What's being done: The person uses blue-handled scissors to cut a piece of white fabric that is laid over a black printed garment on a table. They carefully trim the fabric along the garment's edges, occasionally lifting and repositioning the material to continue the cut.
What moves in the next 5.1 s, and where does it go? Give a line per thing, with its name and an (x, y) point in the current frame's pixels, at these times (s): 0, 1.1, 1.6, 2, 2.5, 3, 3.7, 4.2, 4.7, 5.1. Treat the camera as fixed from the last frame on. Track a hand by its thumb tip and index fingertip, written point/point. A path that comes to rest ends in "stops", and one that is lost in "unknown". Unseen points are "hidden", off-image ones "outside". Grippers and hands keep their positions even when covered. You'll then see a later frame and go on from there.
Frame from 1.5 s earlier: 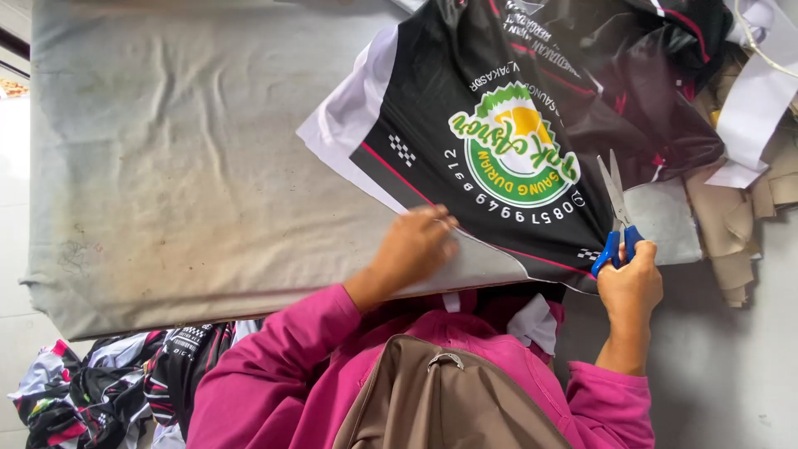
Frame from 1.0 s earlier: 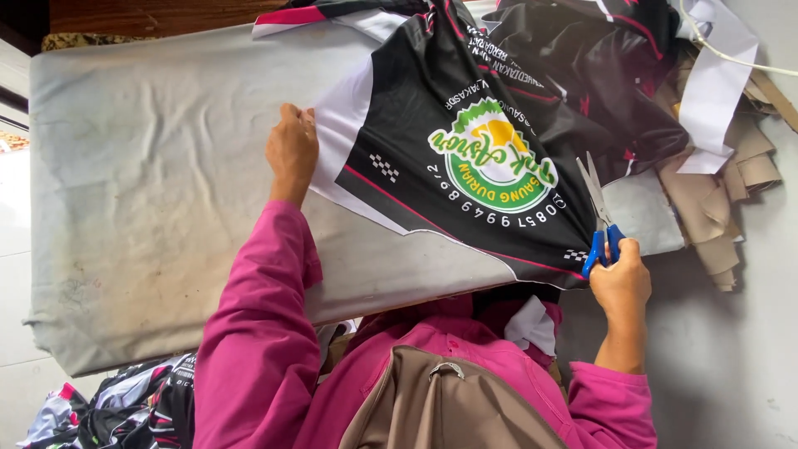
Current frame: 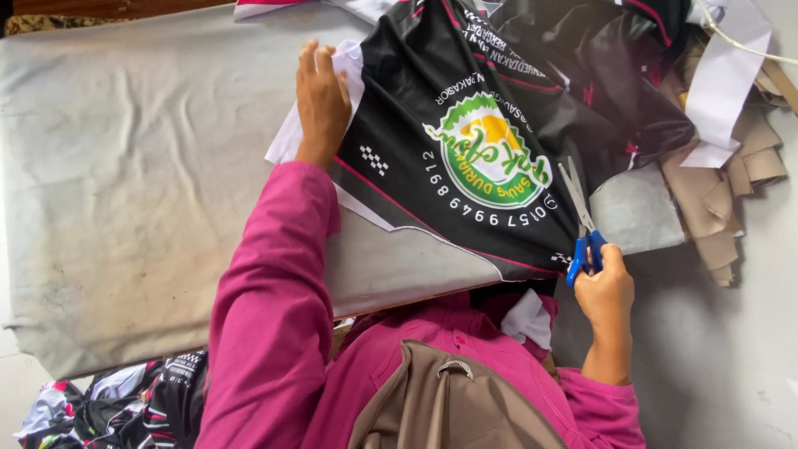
blue-handled scissors: (585, 228) (446, 284) (448, 278) (450, 275) (445, 271) (436, 266) (426, 258) (424, 257) (413, 249) (412, 247)
black printed garment fabric with white border: (494, 135) (480, 147) (479, 146) (480, 144) (477, 141) (475, 140) (473, 139) stops
left hand: (334, 72)/(333, 52) (382, 236)/(382, 227) (384, 232)/(381, 233) (385, 232)/(381, 231) (382, 231)/(379, 229) (380, 229)/(379, 229) (379, 230)/(377, 230) stops
right hand: (579, 263)/(590, 256) (454, 307)/(461, 316) (455, 304)/(471, 310) (456, 303)/(476, 308) (455, 295)/(467, 303) (443, 292)/(458, 296) (431, 283)/(446, 289) (429, 283)/(448, 288) (414, 274)/(433, 279) (416, 272)/(434, 277)

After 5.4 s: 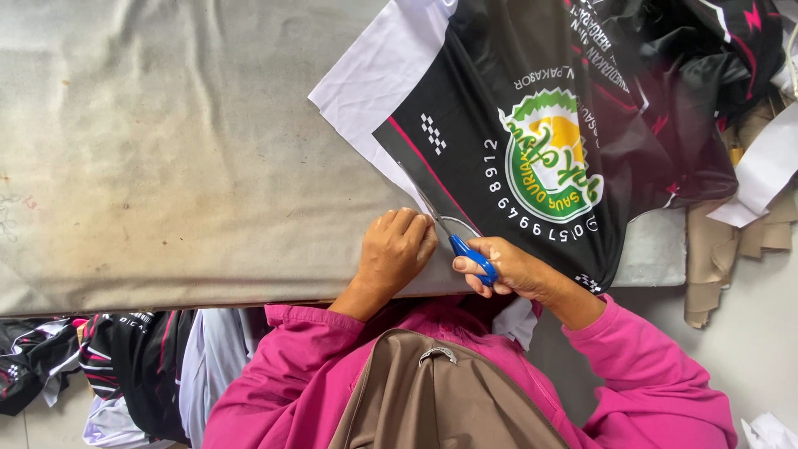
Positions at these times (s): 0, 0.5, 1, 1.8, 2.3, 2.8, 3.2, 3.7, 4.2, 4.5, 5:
blue-handled scissors: (450, 234) (445, 227) (441, 220) (431, 211) (424, 204) (425, 204) (494, 224) (594, 229) (665, 257) (665, 172) (631, 74)
black printed garment fabric with white border: (549, 142) (548, 141) (546, 139) (544, 139) (545, 139) (551, 139) (560, 145) (575, 155) (527, 206) (513, 198) (491, 183)
left hand: (429, 225)/(425, 225) (428, 227)/(423, 229) (426, 228)/(420, 231) (426, 230)/(420, 234) (428, 229)/(419, 234) (427, 233)/(420, 234) (392, 191)/(388, 185) (430, 118)/(424, 120) (237, 290)/(232, 302) (322, 94)/(307, 80) (450, 29)/(435, 16)
right hand: (451, 263)/(463, 272) (448, 256)/(463, 264) (444, 252)/(464, 259) (429, 237)/(449, 244) (425, 230)/(443, 237) (422, 228)/(441, 238) (476, 256)/(491, 260) (579, 264)/(607, 257) (625, 266)/(638, 270) (627, 195)/(648, 197) (634, 112)/(665, 95)

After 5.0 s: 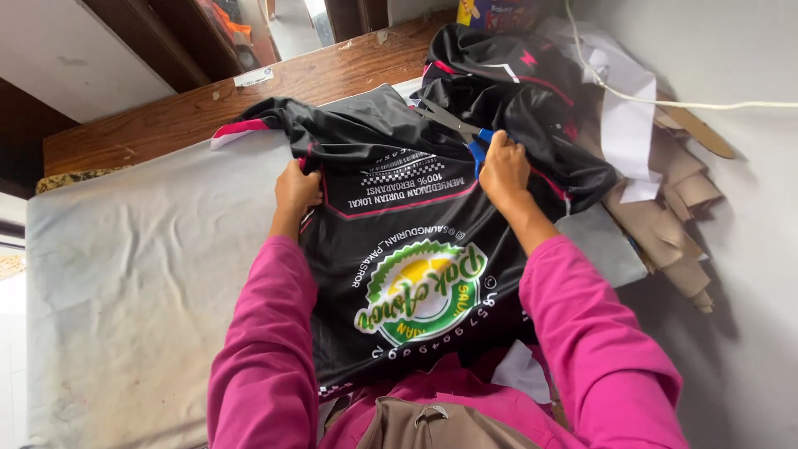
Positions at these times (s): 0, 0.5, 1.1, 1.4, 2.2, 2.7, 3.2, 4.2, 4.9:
blue-handled scissors: (469, 133) (503, 79) (557, 188) (570, 194) (471, 204) (466, 201) (451, 336) (457, 389) (450, 396)
black printed garment fabric with white border: (418, 256) (420, 138) (443, 168) (459, 174) (450, 161) (435, 171) (443, 189) (443, 205) (447, 204)
left hand: (319, 173)/(309, 170) (295, 167)/(294, 156) (363, 332)/(363, 330) (324, 263)/(324, 262) (294, 153)/(285, 141) (314, 253)/(316, 244) (375, 343)/(374, 339) (391, 352)/(380, 357) (400, 347)/(401, 345)
right hand: (493, 155)/(503, 134) (487, 106)/(512, 85) (572, 206)/(583, 195) (548, 220)/(572, 210) (478, 218)/(493, 216) (469, 217)/(488, 216) (443, 373)/(443, 359) (457, 430)/(451, 423) (452, 429)/(455, 441)

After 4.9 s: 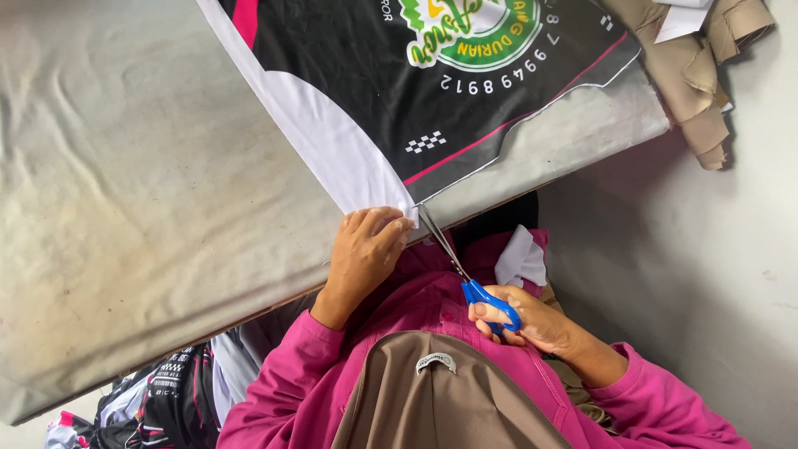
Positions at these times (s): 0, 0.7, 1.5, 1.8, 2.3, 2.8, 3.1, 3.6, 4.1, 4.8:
blue-handled scissors: (465, 277) (446, 267) (439, 258) (433, 245) (432, 246) (432, 244) (432, 243) (422, 226) stops
black printed garment fabric with white border: (461, 40) (450, 48) (447, 47) (448, 45) (448, 47) (447, 42) (444, 37) stops
right hand: (471, 310)/(472, 320) (441, 300)/(457, 312) (442, 284)/(445, 300) (432, 270)/(438, 284) (428, 271)/(439, 285) (428, 268)/(439, 282) (429, 269)/(440, 283) (422, 248)/(431, 264) (418, 248)/(431, 263) (415, 248)/(429, 263)

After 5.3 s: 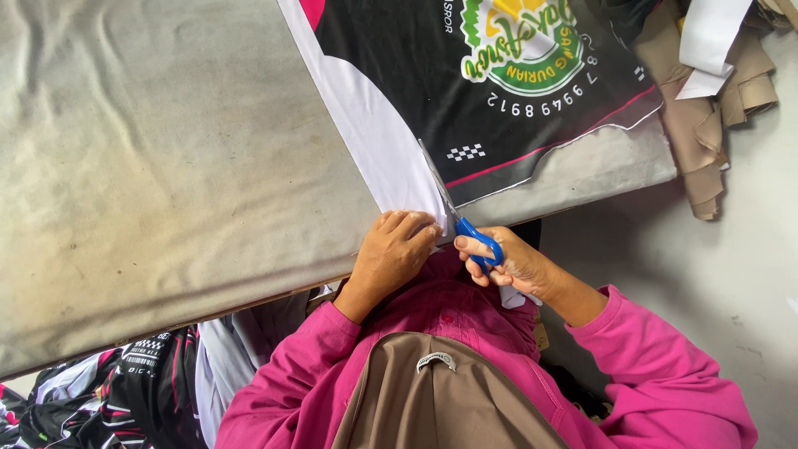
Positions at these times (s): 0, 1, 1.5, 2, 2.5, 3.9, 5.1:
blue-handled scissors: (456, 217) (454, 205) (455, 205) (459, 204) (448, 188) (439, 172) (426, 149)
black printed garment fabric with white border: (511, 54) (517, 35) (505, 29) (499, 27) (512, 26) (522, 22) (508, 13)
left hand: (436, 235)/(435, 232) (406, 145)/(357, 89) (405, 153)/(351, 90) stops
right hand: (455, 238)/(462, 256) (451, 225)/(465, 245) (450, 231)/(464, 246) (456, 226)/(467, 243) (443, 210)/(460, 228) (431, 195)/(451, 213) (420, 169)/(439, 187)

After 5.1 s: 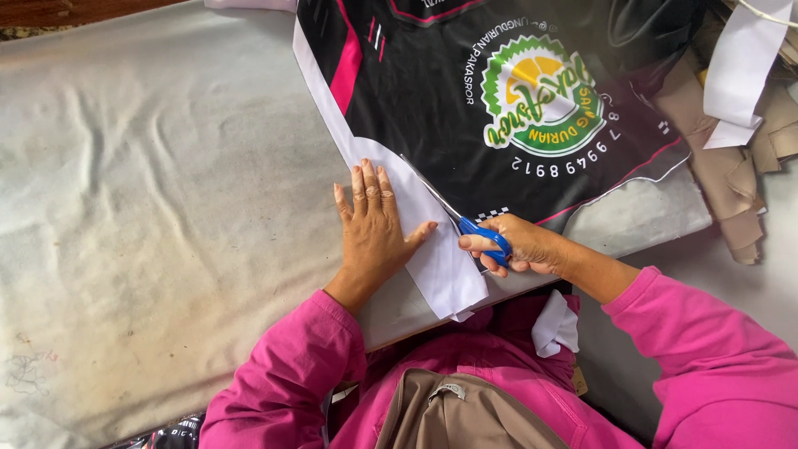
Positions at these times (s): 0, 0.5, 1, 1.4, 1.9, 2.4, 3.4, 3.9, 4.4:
blue-handled scissors: (459, 220) (459, 215) (456, 210) (448, 202) (452, 199) (448, 193) (445, 175) (443, 169) (440, 162)
black printed garment fabric with white border: (534, 94) (533, 93) (525, 91) (523, 90) (518, 87) (518, 85) (510, 79) (505, 79) (503, 77)
right hand: (454, 241)/(474, 255) (454, 238)/(476, 251) (450, 232)/(470, 243) (446, 227)/(467, 238) (451, 226)/(475, 233) (446, 218)/(469, 225) (450, 205)/(476, 200) (449, 201)/(474, 194) (449, 193)/(476, 184)

